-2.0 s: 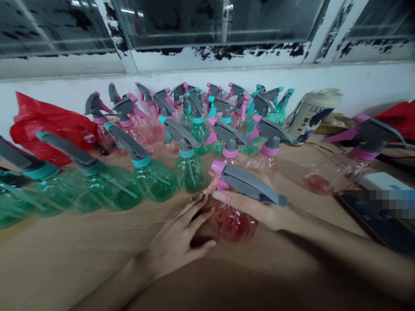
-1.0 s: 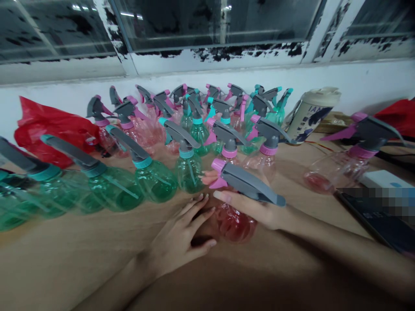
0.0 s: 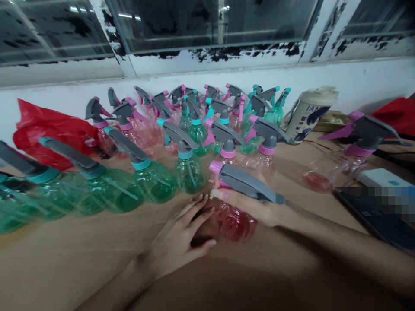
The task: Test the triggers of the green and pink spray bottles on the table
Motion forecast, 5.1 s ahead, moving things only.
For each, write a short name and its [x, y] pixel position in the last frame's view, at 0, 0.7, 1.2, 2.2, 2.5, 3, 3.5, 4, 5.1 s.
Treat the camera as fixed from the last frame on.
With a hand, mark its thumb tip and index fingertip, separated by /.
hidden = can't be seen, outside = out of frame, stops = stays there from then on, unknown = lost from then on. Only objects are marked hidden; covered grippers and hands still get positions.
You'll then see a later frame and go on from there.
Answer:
pink spray bottle: [235, 210] [234, 209] [234, 209] [233, 208] [235, 209] [242, 212] [325, 191] [298, 160] [293, 158]
pink spray bottle: [339, 162] [339, 162] [339, 162] [339, 162] [339, 162] [339, 162] [339, 162] [339, 162] outside
left hand: [212, 243]/[213, 210] [212, 242]/[213, 209] [212, 242]/[213, 210] [212, 241]/[214, 211] [213, 240]/[215, 210] [214, 237]/[213, 209] [229, 247]/[230, 219] [252, 245]/[251, 216] [253, 240]/[264, 213]
right hand: [214, 196]/[216, 196] [216, 197]/[209, 189] [216, 197]/[212, 192] [211, 200]/[203, 183] [217, 222]/[211, 165] [234, 221]/[237, 194] [331, 196]/[328, 174] [302, 155]/[305, 143] [367, 151]/[365, 144]

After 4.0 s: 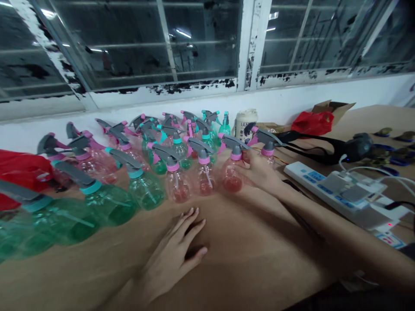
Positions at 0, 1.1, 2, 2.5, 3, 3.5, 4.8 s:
pink spray bottle: [266, 154] [262, 160] [221, 215] [167, 247] [178, 238] [179, 220] [173, 220]
left hand: [203, 249]/[204, 223] [207, 245]/[212, 218] [209, 256]/[199, 205] [173, 283]/[163, 231] [181, 277]/[173, 220] [173, 265]/[170, 221] [173, 260]/[172, 223]
right hand: [232, 165]/[235, 155] [268, 156]/[273, 150] [220, 214]/[222, 204] [152, 258]/[161, 232] [156, 232]/[136, 225] [163, 211]/[160, 209] [155, 212]/[150, 209]

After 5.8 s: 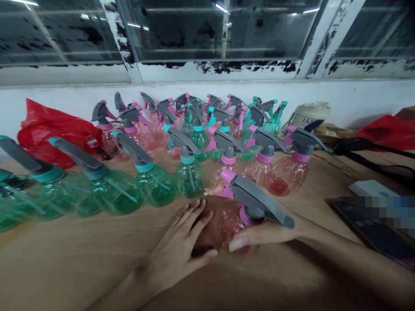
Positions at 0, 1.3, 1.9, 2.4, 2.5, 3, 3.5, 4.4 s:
pink spray bottle: [243, 223] [248, 225] [251, 228] [248, 227] [248, 226] [250, 226] [250, 228] [249, 229]
right hand: [226, 247]/[204, 197] [223, 210]/[223, 207] [224, 213]/[215, 201] [225, 213]/[215, 197] [223, 215]/[215, 199] [224, 214]/[219, 201] [224, 214]/[221, 203] [226, 216]/[219, 180]

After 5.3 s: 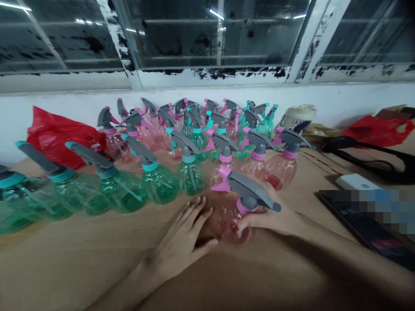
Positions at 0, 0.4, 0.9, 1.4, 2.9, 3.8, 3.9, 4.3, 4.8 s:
pink spray bottle: [240, 213] [243, 220] [343, 185] [318, 158] [310, 171] stops
left hand: [215, 241]/[211, 210] [215, 240]/[211, 209] [219, 238]/[221, 214] [240, 238]/[245, 211] [117, 288]/[128, 252] [6, 227]/outside [16, 224]/outside outside [160, 298]/[130, 243]
right hand: [234, 231]/[228, 172] [241, 222]/[237, 199] [344, 181]/[332, 172] [319, 150]/[312, 150] [160, 248]/[153, 239] [19, 285]/[17, 260] [21, 280]/[17, 257] [43, 291]/[41, 263] [134, 297]/[143, 197]

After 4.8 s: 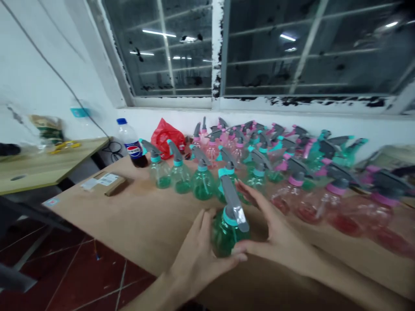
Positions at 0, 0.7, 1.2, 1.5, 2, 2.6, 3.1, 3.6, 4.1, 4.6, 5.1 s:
green spray bottle: [227, 225] [331, 245] [323, 229] [333, 224] [327, 210] [321, 209] [320, 209] [322, 209] [323, 207] [324, 206] [328, 206]
left hand: [242, 256]/[224, 212] [301, 277]/[281, 225] [265, 263]/[262, 225] [266, 252]/[265, 222] [266, 244]/[268, 216] stops
right hand: [234, 243]/[241, 185] [294, 220]/[279, 198] [291, 212]/[273, 195] [293, 212]/[283, 200] [303, 207]/[295, 212] [294, 206]/[292, 205] [294, 206]/[284, 199] [291, 205]/[281, 194] [294, 207]/[285, 197] [295, 204]/[287, 202] [294, 205]/[289, 196]

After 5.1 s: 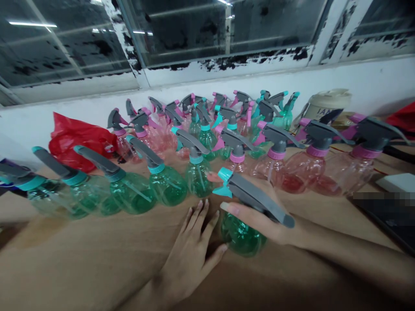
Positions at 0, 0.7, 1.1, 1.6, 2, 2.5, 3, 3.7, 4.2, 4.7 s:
green spray bottle: [244, 223] [244, 223] [245, 222] [244, 222] [244, 222] [247, 223] [247, 222] [236, 231] outside outside
left hand: [221, 244]/[220, 213] [221, 244]/[219, 214] [221, 243]/[219, 211] [221, 244]/[219, 214] [222, 243]/[219, 212] [221, 243]/[220, 211] [222, 243]/[220, 213] [224, 268]/[216, 211] outside/[113, 272] outside
right hand: [223, 209]/[219, 196] [224, 208]/[217, 197] [225, 204]/[224, 206] [225, 206]/[231, 206] [225, 208]/[222, 197] [225, 205]/[226, 210] [224, 210]/[223, 202] [215, 219]/[207, 195] outside/[9, 306] outside

